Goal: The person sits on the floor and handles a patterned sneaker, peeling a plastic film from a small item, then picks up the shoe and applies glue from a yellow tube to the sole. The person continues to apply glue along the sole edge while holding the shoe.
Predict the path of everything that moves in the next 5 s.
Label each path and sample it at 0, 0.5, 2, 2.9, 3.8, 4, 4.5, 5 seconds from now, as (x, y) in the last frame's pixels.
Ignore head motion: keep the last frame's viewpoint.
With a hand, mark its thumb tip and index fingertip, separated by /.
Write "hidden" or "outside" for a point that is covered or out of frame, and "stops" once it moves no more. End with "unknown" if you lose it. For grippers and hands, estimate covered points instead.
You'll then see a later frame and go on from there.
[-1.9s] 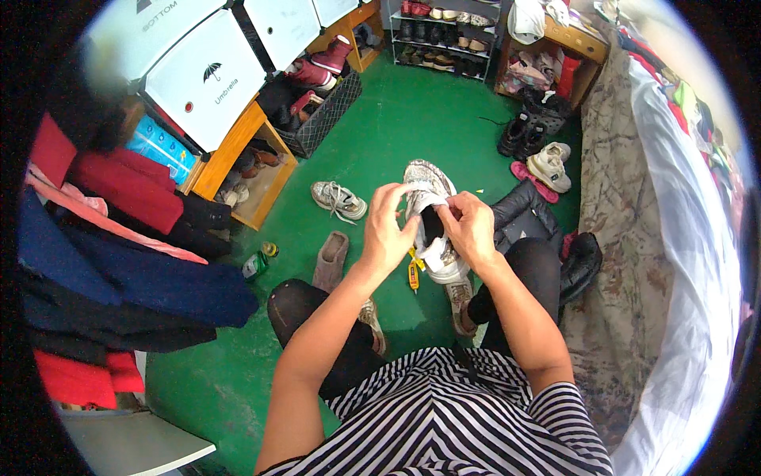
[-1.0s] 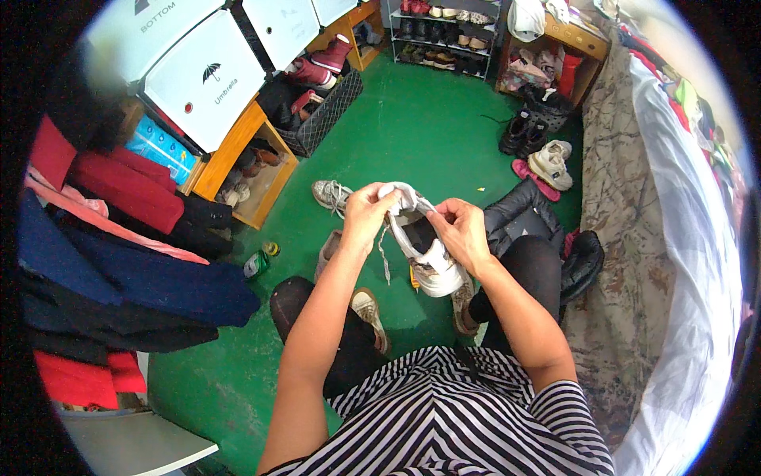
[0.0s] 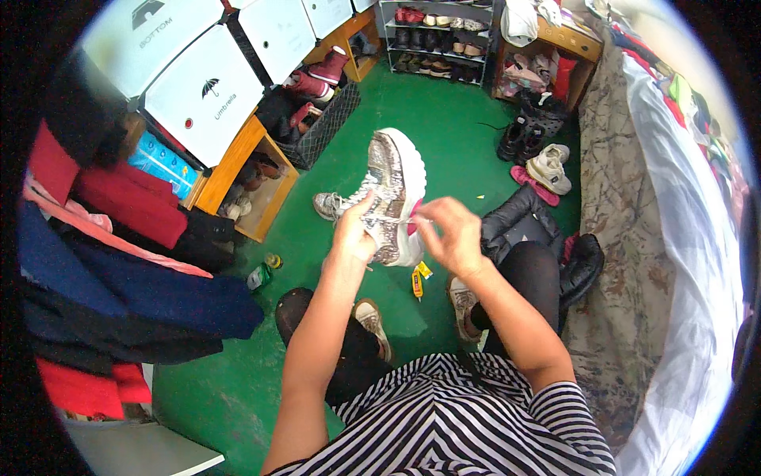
patterned sneaker with loose white sole: (392, 200) (410, 223) (425, 205) (423, 215) (347, 207) (322, 209) (298, 234) (300, 237)
left hand: (372, 190)/(390, 184) (385, 211)/(397, 202) (386, 217)/(370, 198) (407, 229)/(390, 181) (338, 222)/(313, 186) (319, 227)/(292, 199) (299, 250)/(264, 227) (303, 246)/(274, 225)
right hand: (419, 222)/(423, 212) (436, 204)/(440, 168) (449, 226)/(468, 155) (460, 225)/(473, 153) (398, 201)/(407, 147) (402, 210)/(408, 202) (430, 271)/(433, 268) (429, 268)/(431, 266)

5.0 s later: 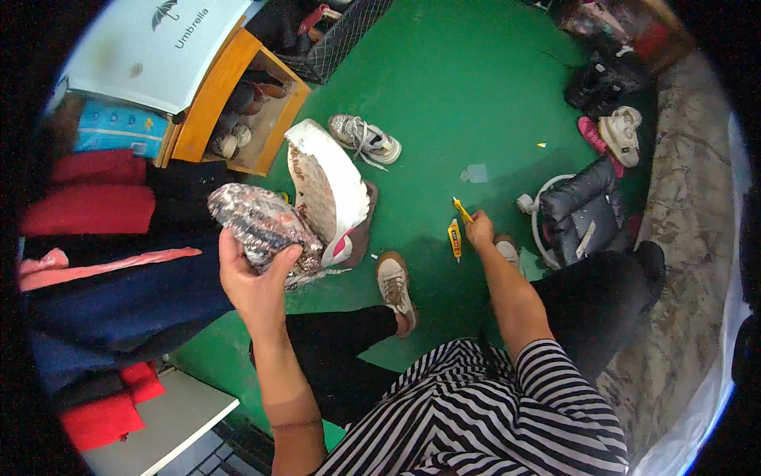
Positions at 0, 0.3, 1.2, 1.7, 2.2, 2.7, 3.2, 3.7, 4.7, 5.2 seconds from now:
patterned sneaker with loose white sole: (300, 214) (331, 191) (437, 246) stops
yellow glue tube: (463, 212) (487, 180) (498, 221) (453, 225) (408, 219) (424, 200) (353, 188) (352, 170) (380, 184) (390, 181)
thin metal blade: (585, 239) (585, 239) (585, 239) (585, 239) (585, 239) (602, 232) (515, 2) (392, 126) (419, 171) (423, 166)
left hand: (300, 242)/(253, 208) (319, 218)/(282, 184) (486, 213)/(485, 157) (469, 144)/(483, 152) (406, 118)/(421, 125) (443, 105)/(467, 116) (410, 112)/(434, 105) (419, 128)/(437, 142) (419, 158)/(424, 182) (422, 158)/(422, 166)
right hand: (470, 220)/(473, 217) (476, 186)/(477, 180) (512, 199)/(507, 188) (622, 142)/(621, 153) (590, 228)/(602, 231) (603, 219)/(606, 225) (539, 72)/(549, 70) (467, 157)/(457, 141) (462, 181)/(456, 173) (472, 188)/(464, 177)

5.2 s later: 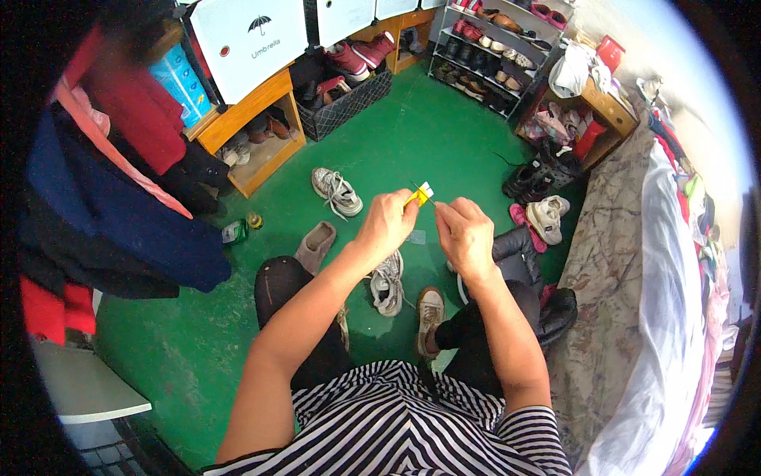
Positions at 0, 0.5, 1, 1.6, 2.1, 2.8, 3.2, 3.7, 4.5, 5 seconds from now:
yellow glue tube: (417, 198) (419, 198) (424, 198) (390, 177) (384, 182) (385, 195) (391, 189) (429, 208) (427, 235) (436, 253)
thin metal blade: (427, 198) (428, 205) (419, 193) (434, 211) (492, 226) (484, 253) hidden hidden (484, 250) (484, 250)
left hand: (415, 201)/(412, 206) (413, 207)/(407, 212) (415, 205)/(408, 210) (392, 178)/(393, 184) (381, 168)/(393, 165) (390, 179)/(390, 164) (396, 184)/(395, 164) (430, 224)/(429, 192) (425, 238)/(433, 215) (433, 259)/(442, 231)
right hand: (443, 217)/(441, 210) (438, 225)/(437, 221) (434, 217)/(435, 220) (448, 221)/(449, 225) (496, 233)/(498, 232) (490, 259)/(490, 259) (472, 209)/(481, 192) (415, 233)/(418, 199) (409, 240)/(409, 214) (423, 238)/(421, 226)

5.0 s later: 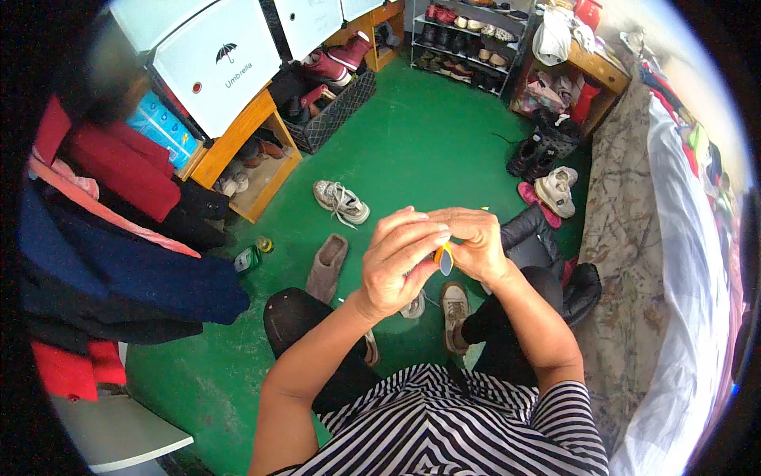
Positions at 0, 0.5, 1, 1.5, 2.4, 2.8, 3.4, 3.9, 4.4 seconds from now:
patterned sneaker with loose white sole: (413, 305) (413, 305) (413, 305) (419, 277) (402, 257) (493, 239) (520, 382) (414, 320) (413, 356)
yellow glue tube: (445, 256) (429, 227) (474, 178) (472, 179) (487, 171) (517, 164) (521, 219) (493, 243) (467, 283)
left hand: (442, 263)/(445, 234) (439, 243)/(423, 214) (415, 244)/(406, 255) (412, 265)/(385, 260) (382, 243)/(370, 236) (392, 182)/(389, 170) (375, 270)/(374, 259) (360, 354)/(346, 338) (388, 375)/(372, 352)
right hand: (429, 242)/(424, 229) (424, 246)/(421, 231) (464, 197)/(462, 189) (463, 198)/(463, 187) (474, 184)/(469, 180) (499, 183)/(485, 171) (504, 247)/(485, 224) (479, 266)/(461, 247) (453, 313)/(445, 288)

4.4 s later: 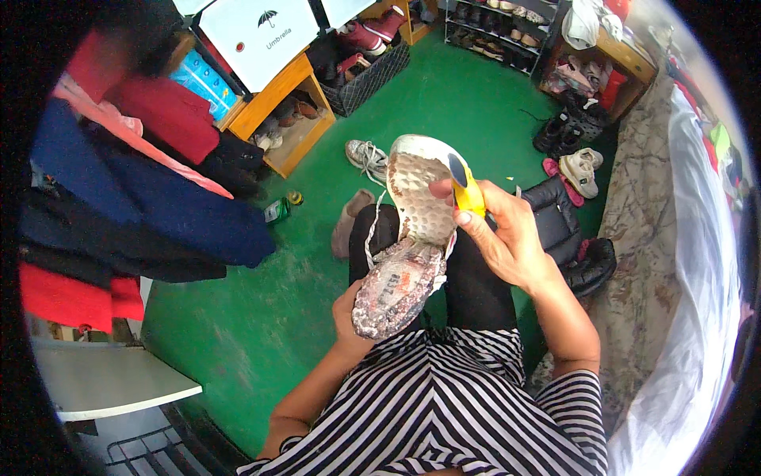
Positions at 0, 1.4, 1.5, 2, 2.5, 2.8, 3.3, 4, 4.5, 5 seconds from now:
patterned sneaker with loose white sole: (410, 240) (429, 267) (429, 268) (431, 267) (431, 268) (430, 270) (431, 269) (429, 267) (429, 263) (429, 260)
yellow glue tube: (466, 189) (434, 261) (435, 263) (438, 262) (440, 258) (443, 258) (448, 265) (447, 247) (442, 251) (453, 250)
left hand: (394, 302)/(382, 277) (418, 318)/(410, 304) (414, 315)/(412, 305) (425, 326)/(413, 305) (424, 329)/(413, 306) (424, 328)/(414, 306) (424, 327)/(414, 305) (422, 324)/(410, 304) (390, 308)/(400, 302) (399, 302)/(402, 291)
right hand: (453, 215)/(446, 194) (456, 267)/(450, 255) (458, 269)/(450, 256) (461, 266)/(456, 260) (462, 262)/(453, 247) (469, 262)/(456, 250) (473, 263)/(460, 254) (463, 249)/(447, 237) (458, 257)/(439, 244) (470, 261)/(447, 244)

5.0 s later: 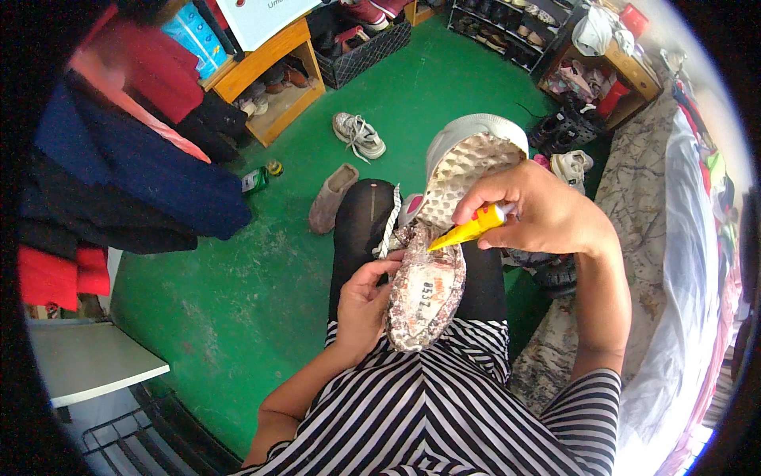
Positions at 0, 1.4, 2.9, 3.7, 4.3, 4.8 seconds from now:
yellow glue tube: (471, 228) (459, 211) (454, 214) (453, 227) (463, 316) (455, 316)
right hand: (488, 242)/(466, 221) (451, 236)/(449, 203) (454, 224)/(459, 203) (450, 238)/(454, 218) (468, 314)/(455, 290) (463, 325)/(448, 296)

